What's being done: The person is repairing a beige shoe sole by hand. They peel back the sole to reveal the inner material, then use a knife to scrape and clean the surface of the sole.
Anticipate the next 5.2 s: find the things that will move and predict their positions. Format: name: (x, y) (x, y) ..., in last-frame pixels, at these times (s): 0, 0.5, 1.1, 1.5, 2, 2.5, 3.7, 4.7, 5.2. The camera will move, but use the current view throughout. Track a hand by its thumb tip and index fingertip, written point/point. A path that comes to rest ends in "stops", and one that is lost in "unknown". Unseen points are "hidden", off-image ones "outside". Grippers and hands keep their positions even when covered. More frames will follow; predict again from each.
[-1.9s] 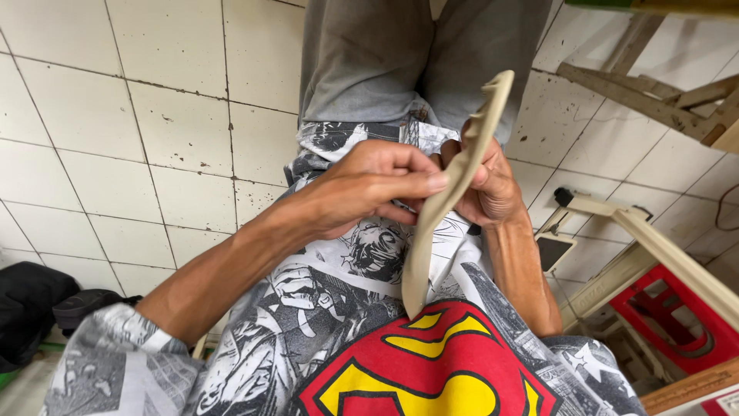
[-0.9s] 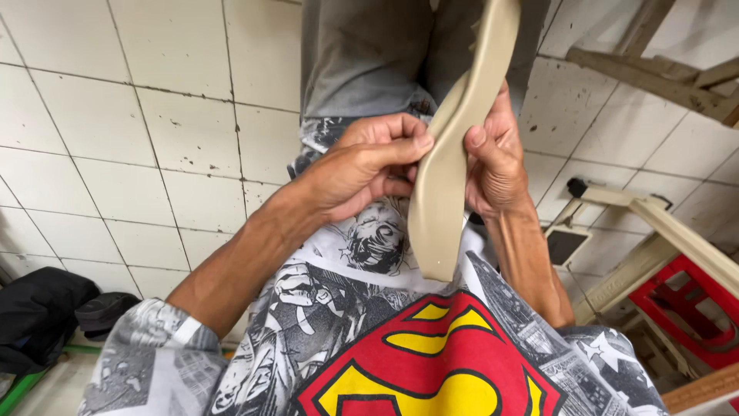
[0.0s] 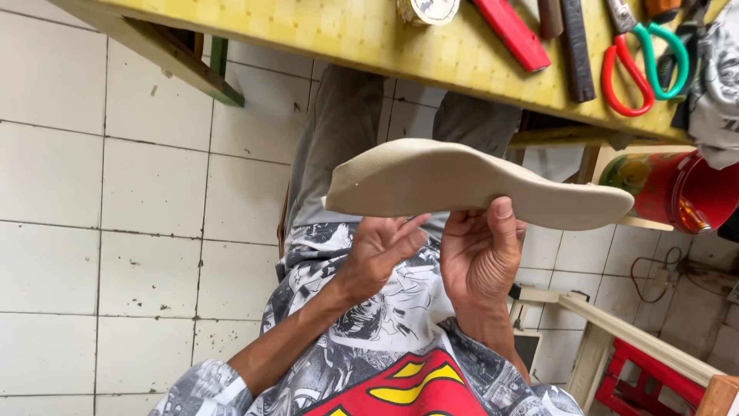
beige shoe sole: (471, 185) (386, 211) (368, 189) (366, 195) (384, 204) (370, 215) (386, 219) (365, 220) (363, 220)
left hand: (425, 242)/(420, 193) (376, 176)/(397, 171) (360, 173)/(368, 176) (357, 185)/(361, 190) (388, 197)/(384, 205) (396, 222)/(365, 200) (389, 185)/(372, 184) (342, 182)/(355, 199) (338, 172)/(361, 199)
right hand: (500, 199)/(512, 193) (446, 220)/(452, 214) (394, 203)/(400, 181) (394, 207)/(402, 193) (405, 221)/(405, 207) (389, 223)/(385, 218) (415, 209)/(408, 211) (400, 208)/(390, 197) (386, 222)/(378, 220)

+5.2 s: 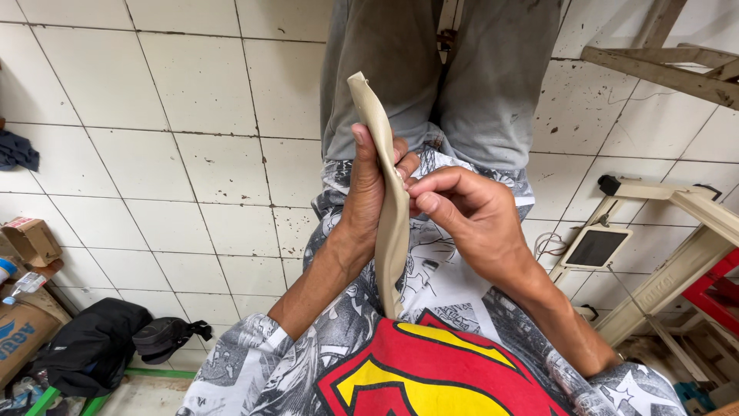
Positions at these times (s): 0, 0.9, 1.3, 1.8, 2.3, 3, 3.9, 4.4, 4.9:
beige shoe sole: (390, 191) (376, 185) (367, 179) (372, 168) (381, 166) (397, 118) (413, 131) (443, 165) (469, 154)
left hand: (354, 124)/(391, 152) (358, 122)/(429, 118) (335, 102)/(396, 90) (312, 99)/(372, 82) (356, 141)/(349, 85) (413, 157)/(407, 169) (431, 180)/(427, 185) (434, 188)/(430, 193) (463, 187)/(456, 167)
right hand: (421, 195)/(411, 190) (376, 213)/(394, 207) (391, 203)/(391, 195) (387, 203)/(389, 198) (433, 142)/(412, 120) (443, 170)/(427, 166) (453, 214)/(450, 187) (466, 218)/(462, 217) (500, 169)/(489, 149)

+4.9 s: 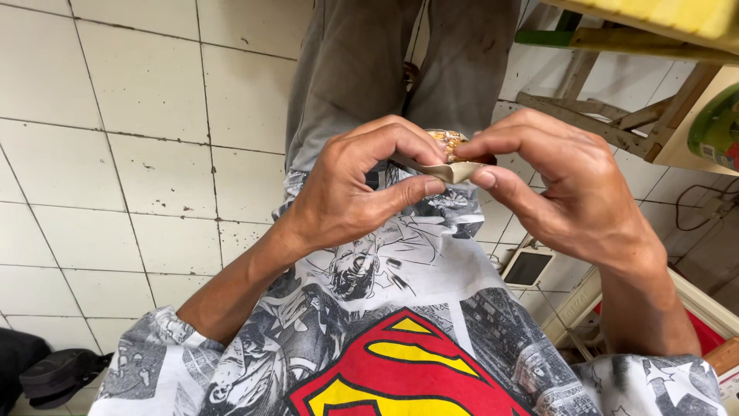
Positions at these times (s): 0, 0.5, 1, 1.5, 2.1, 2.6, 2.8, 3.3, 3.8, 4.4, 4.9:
beige shoe sole: (448, 156) (447, 143) (461, 116) (426, 125) (427, 118) (424, 124) (426, 128) (437, 133) (423, 144) (425, 142) (428, 137)
left hand: (443, 186)/(438, 167) (447, 164)/(437, 147) (450, 118)/(442, 118) (432, 82)/(445, 78) (444, 94)/(442, 86) (448, 103)/(447, 99) (457, 101)/(451, 98) (446, 107)/(442, 110) (421, 118)/(420, 124) (442, 113)/(418, 123) (436, 106)/(411, 116)
right hand: (476, 171)/(464, 154) (483, 139)/(478, 140) (494, 103)/(478, 72) (485, 81)/(484, 86) (467, 81)/(464, 82) (514, 63)/(483, 57) (474, 92)/(468, 89) (477, 96)/(479, 102) (444, 105)/(451, 116) (462, 89)/(455, 94) (472, 107)/(465, 102)

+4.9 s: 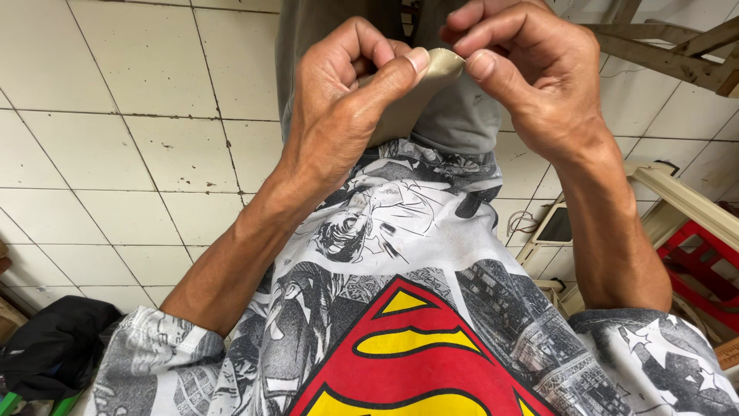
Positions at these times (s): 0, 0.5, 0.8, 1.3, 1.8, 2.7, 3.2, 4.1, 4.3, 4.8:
beige shoe sole: (416, 99) (410, 100) (410, 102) (400, 99) (399, 102) (412, 114) (411, 102) (407, 114) (411, 112) (414, 103)
left hand: (419, 58)/(389, 76) (417, 58)/(386, 80) (423, 62)/(390, 82) (406, 52)/(376, 76) (408, 58)/(381, 81) (426, 70)/(399, 89) (425, 60)/(402, 83) (425, 74)/(403, 90) (425, 75)/(400, 88) (433, 89)/(417, 72)
right hand: (471, 53)/(464, 48) (450, 48)/(451, 54) (447, 67)/(445, 70) (459, 41)/(458, 31) (440, 54)/(438, 56) (445, 78)/(445, 80) (447, 52)/(453, 54) (430, 66)/(444, 86) (429, 75)/(430, 88) (423, 75)/(419, 85)

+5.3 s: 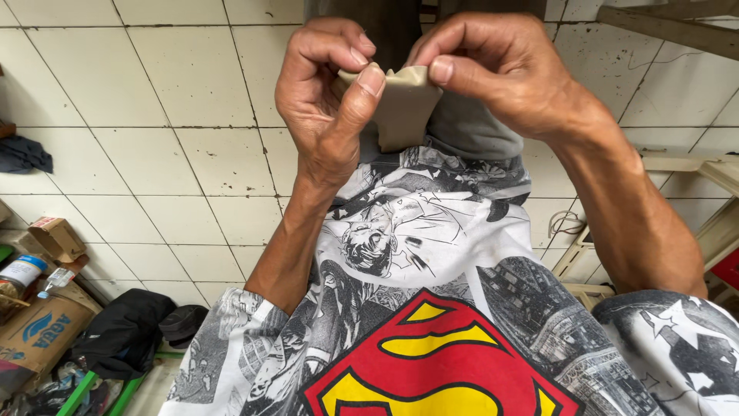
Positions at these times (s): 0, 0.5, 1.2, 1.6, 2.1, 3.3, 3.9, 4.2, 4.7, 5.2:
beige shoe sole: (400, 106) (409, 107) (329, 159) (339, 160) (359, 160) (366, 168) (371, 160) (390, 173) (368, 162) (371, 164)
left hand: (371, 73)/(355, 65) (386, 70)/(367, 58) (203, 35)/(291, 79) (225, 41)/(301, 86) (253, 37)/(322, 83) (271, 56)/(319, 88) (278, 42)/(318, 82) (343, 50)/(351, 101) (283, 34)/(324, 83) (284, 38)/(321, 83)
right hand: (430, 66)/(422, 70) (426, 74)/(425, 74) (352, 97)/(336, 102) (376, 153)/(360, 131) (390, 150)/(381, 135) (384, 146)/(370, 141) (403, 141)/(408, 142) (421, 144)/(417, 151) (386, 141)/(383, 142) (399, 155)/(404, 164)

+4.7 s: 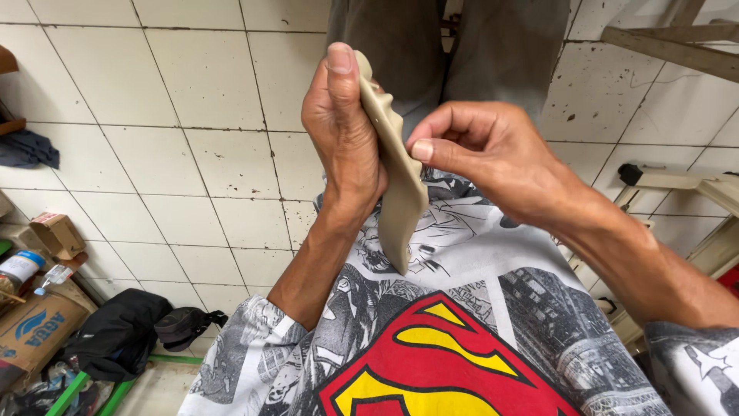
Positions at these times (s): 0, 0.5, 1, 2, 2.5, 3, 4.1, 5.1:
beige shoe sole: (398, 169) (401, 171) (392, 169) (397, 178) (407, 169) (412, 174) (425, 179) (402, 99)
left hand: (333, 50)/(361, 94) (336, 54)/(359, 94) (319, 71)/(337, 103) (351, 104)/(350, 124) (353, 87)/(370, 117) (359, 91)/(375, 134) (390, 103)/(400, 143) (436, 111)/(437, 98)
right hand: (415, 150)/(410, 151) (425, 164)/(429, 172) (419, 178)/(438, 135) (407, 162)/(418, 119) (431, 119)/(429, 105) (432, 129)/(441, 83) (464, 133)/(475, 97) (505, 142)/(512, 128)

